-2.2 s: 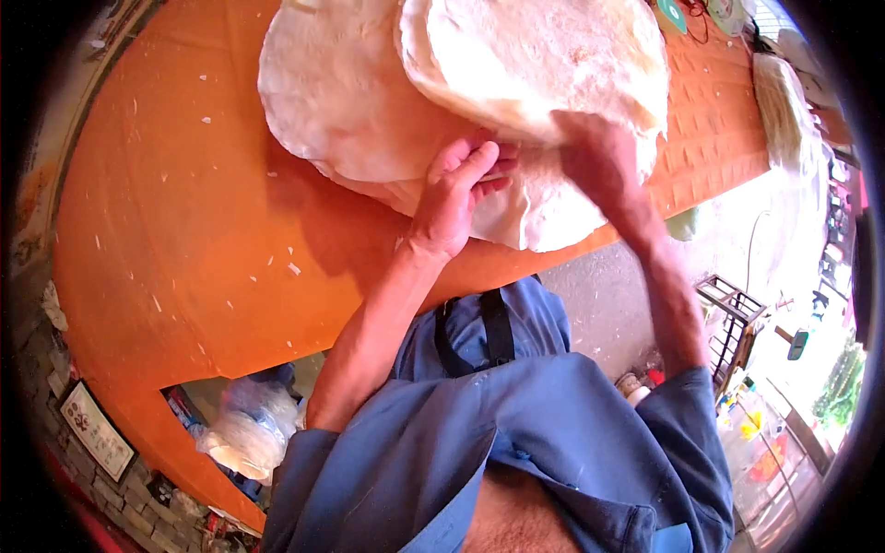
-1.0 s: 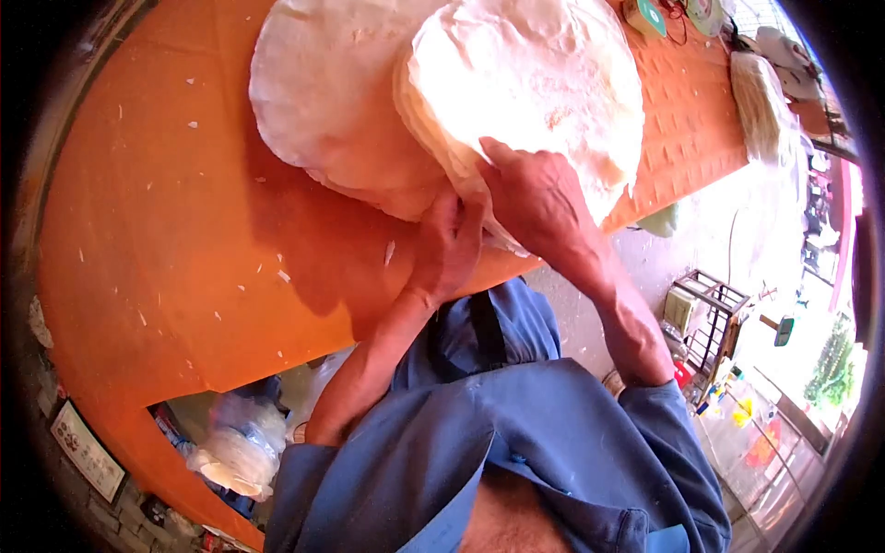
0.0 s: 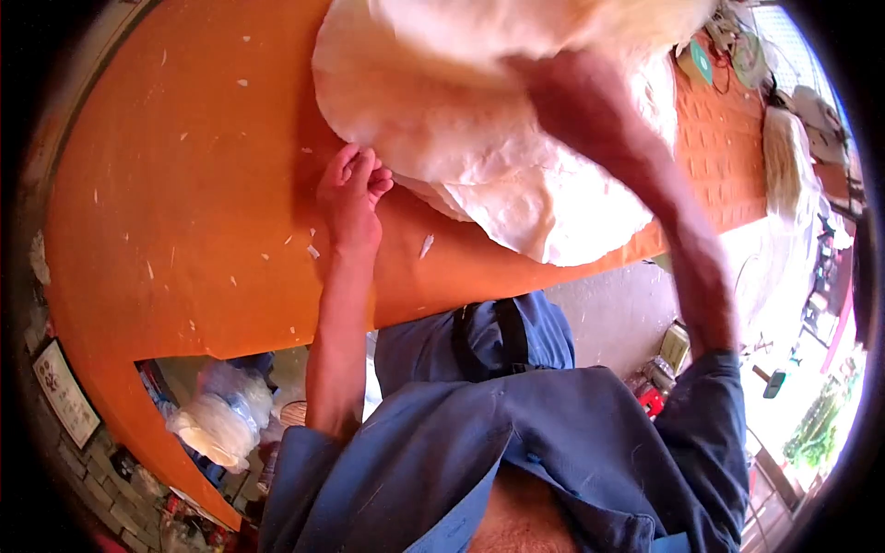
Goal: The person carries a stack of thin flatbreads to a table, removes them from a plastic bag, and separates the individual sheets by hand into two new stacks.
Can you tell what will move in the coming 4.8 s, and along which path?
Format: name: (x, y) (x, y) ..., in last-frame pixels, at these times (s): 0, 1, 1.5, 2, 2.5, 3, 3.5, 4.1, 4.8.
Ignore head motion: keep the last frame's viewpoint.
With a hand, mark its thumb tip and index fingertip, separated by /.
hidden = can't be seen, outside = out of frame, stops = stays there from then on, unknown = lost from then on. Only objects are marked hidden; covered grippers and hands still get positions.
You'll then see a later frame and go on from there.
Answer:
stack of thin round flatbreads: (532, 25) (428, 68) (687, 59) (703, 66) (557, 54) (672, 68) (560, 83) (551, 98) (523, 148)
left hand: (364, 155)/(356, 146) (349, 120)/(358, 114) (416, 156)/(421, 150) (507, 137)/(503, 145) (513, 121)/(515, 125) (509, 131)/(506, 139) (497, 168)/(496, 172) (460, 151)/(475, 136) (374, 197)/(432, 150)
right hand: (544, 77)/(528, 73) (386, 163)/(424, 136) outside unknown

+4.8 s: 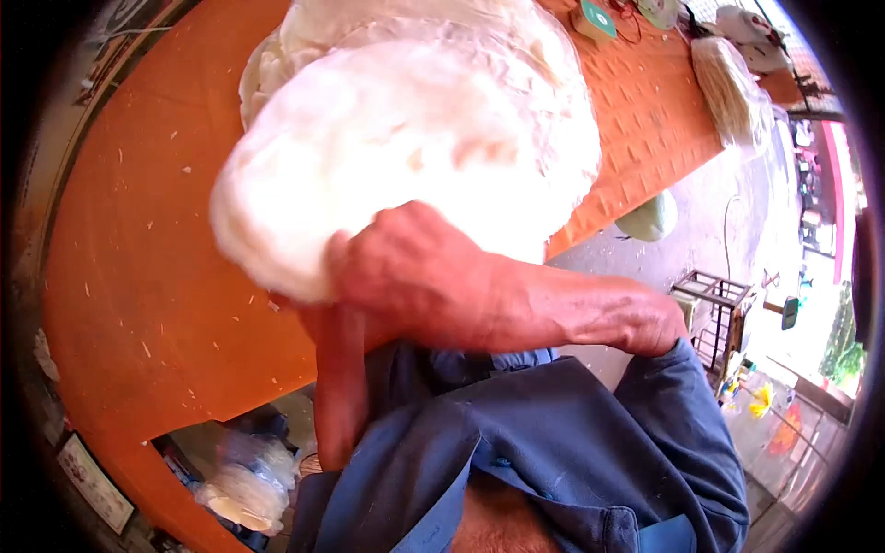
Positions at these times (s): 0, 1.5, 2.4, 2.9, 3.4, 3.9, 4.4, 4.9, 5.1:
stack of thin round flatbreads: (380, 166) (384, 165) (343, 194) (326, 206) (214, 317) (220, 312) stops
stack of thin round flatbreads: hidden hidden hidden hidden (404, 181) (404, 181) (435, 165) (455, 91) (514, 62)
left hand: (272, 245)/(314, 194) (318, 246)/(301, 226) (269, 265)/(259, 247) (272, 274)/(261, 257) (181, 371)/(176, 362) (183, 380)/(168, 378) (372, 263)/(375, 247) (369, 238)/(364, 230) (374, 230)/(373, 234)
right hand: (367, 294)/(357, 256) (487, 76)/(477, 79) (386, 93)/(394, 80) (372, 113)/(377, 110) (235, 263)/(242, 255) (430, 275)/(394, 219) (519, 226)/(507, 216) (510, 156)/(503, 155) outside

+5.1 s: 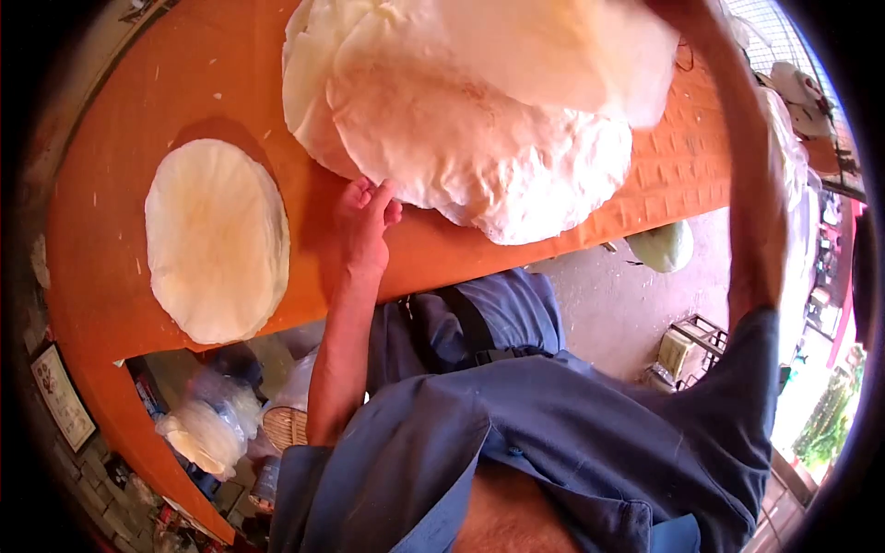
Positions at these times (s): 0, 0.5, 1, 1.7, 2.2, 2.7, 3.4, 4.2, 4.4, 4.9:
stack of thin round flatbreads: (560, 48) (438, 68) (447, 87) (464, 26) outside outside (448, 7) (450, 12) (454, 19) (446, 16)
left hand: (386, 182)/(385, 186) (378, 172)/(387, 171) (383, 162)/(403, 149) (377, 167)/(375, 157) (409, 75)/(413, 73) (417, 50)/(418, 53) (404, 43)/(413, 41) (435, 75)/(439, 75) (439, 70)/(431, 68) (438, 53)/(439, 48)
right hand: outside (492, 134)/(490, 137) (477, 193)/(464, 156) (519, 67)/(528, 67) outside outside (444, 52)/(455, 41) (501, 41)/(485, 30) (497, 52)/(474, 38) (465, 59)/(464, 37)

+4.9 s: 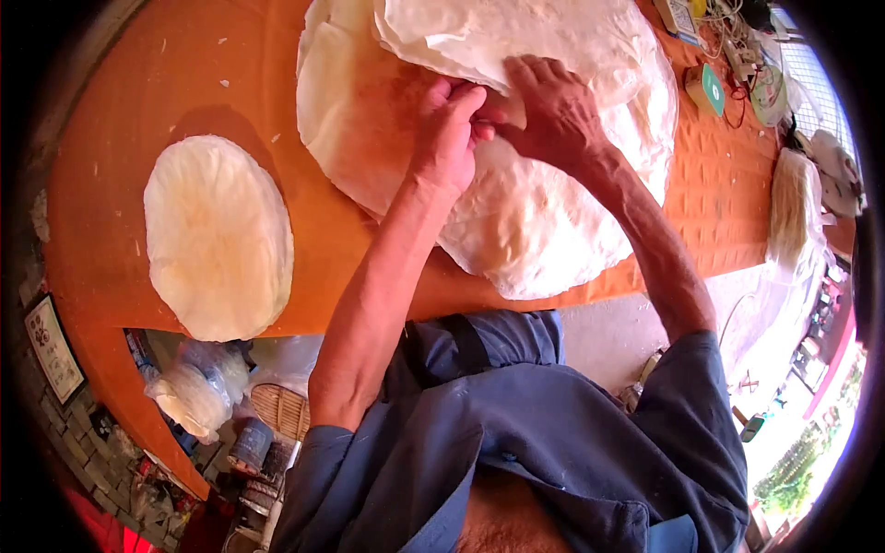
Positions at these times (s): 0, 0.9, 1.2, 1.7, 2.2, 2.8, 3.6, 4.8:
stack of thin round flatbreads: (498, 35) (431, 80) (402, 100) (413, 113) (333, 64) (479, 120) (473, 189) (426, 184)
left hand: (482, 89)/(484, 80) (338, 199)/(330, 188) (333, 195)/(343, 174) (350, 184)/(355, 167) (381, 215)/(392, 213) (379, 216)/(387, 209) (359, 261)/(396, 227) (326, 229)/(320, 210)
right hand: (511, 97)/(516, 69) (470, 175)/(463, 174) (391, 197)/(396, 182) (438, 238)/(435, 182) (593, 57)/(568, 37) (590, 198)/(591, 176) (448, 308)/(440, 272) (555, 143)/(556, 117)

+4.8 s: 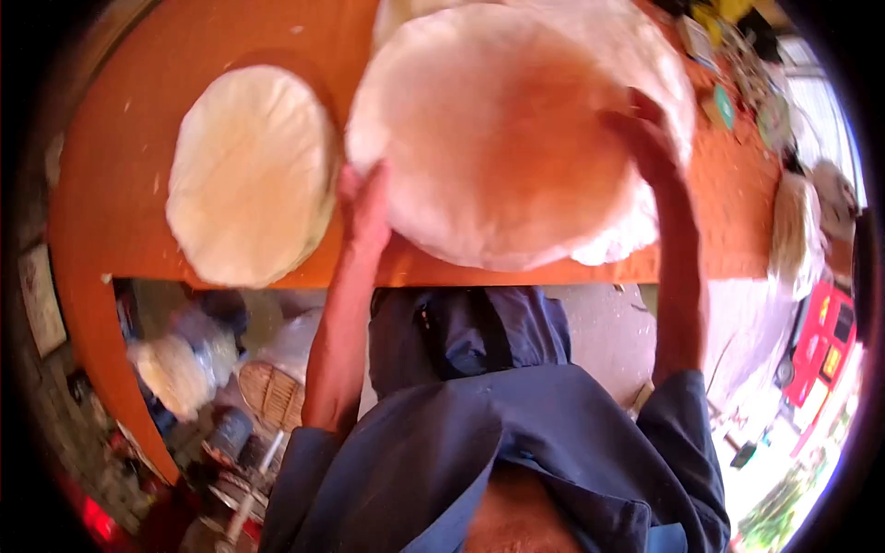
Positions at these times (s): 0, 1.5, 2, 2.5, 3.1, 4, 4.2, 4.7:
stack of thin round flatbreads: (491, 135) (250, 177) stops
stack of thin round flatbreads: hidden (574, 64) (608, 25) (584, 86) (583, 81) (571, 73) (567, 47) (540, 73)
left hand: (387, 162)/(381, 148) (162, 227)/(148, 223) (477, 161)/(474, 149) (503, 147)/(496, 140) (524, 140)/(517, 130) (473, 146)/(470, 142) (483, 135)/(482, 136) (491, 138)/(503, 140)
right hand: (608, 112)/(605, 97) (550, 153)/(583, 122) (683, 90)/(677, 77) (591, 180)/(590, 175) (577, 184)/(588, 146) (589, 137)/(589, 141) (591, 110)/(586, 113) (533, 163)/(550, 122)

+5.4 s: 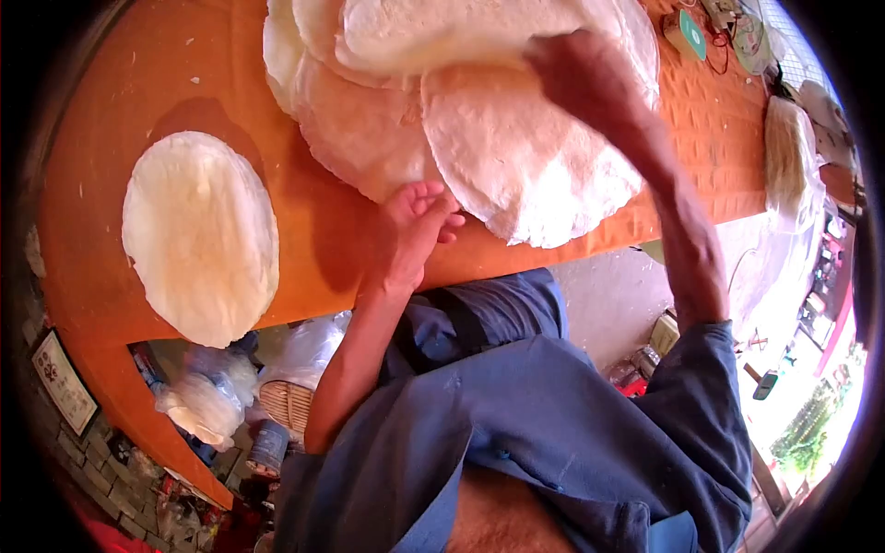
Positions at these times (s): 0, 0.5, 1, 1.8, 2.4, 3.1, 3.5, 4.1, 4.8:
stack of thin round flatbreads: (463, 28) (523, 69) (547, 108) outside outside outside (413, 3) outside hidden
left hand: (450, 189)/(444, 185) (482, 186)/(491, 180) (468, 166)/(507, 163) (361, 94)/(369, 92) (372, 75)/(379, 85) (331, 131)/(344, 125) (357, 157)/(365, 151) (430, 65)/(432, 73) (375, 136)/(379, 137)
right hand: (558, 59)/(551, 62) (590, 145)/(579, 137) (557, 230)/(565, 186) outside (493, 36)/(478, 33) outside outside (524, 45)/(510, 32) outside

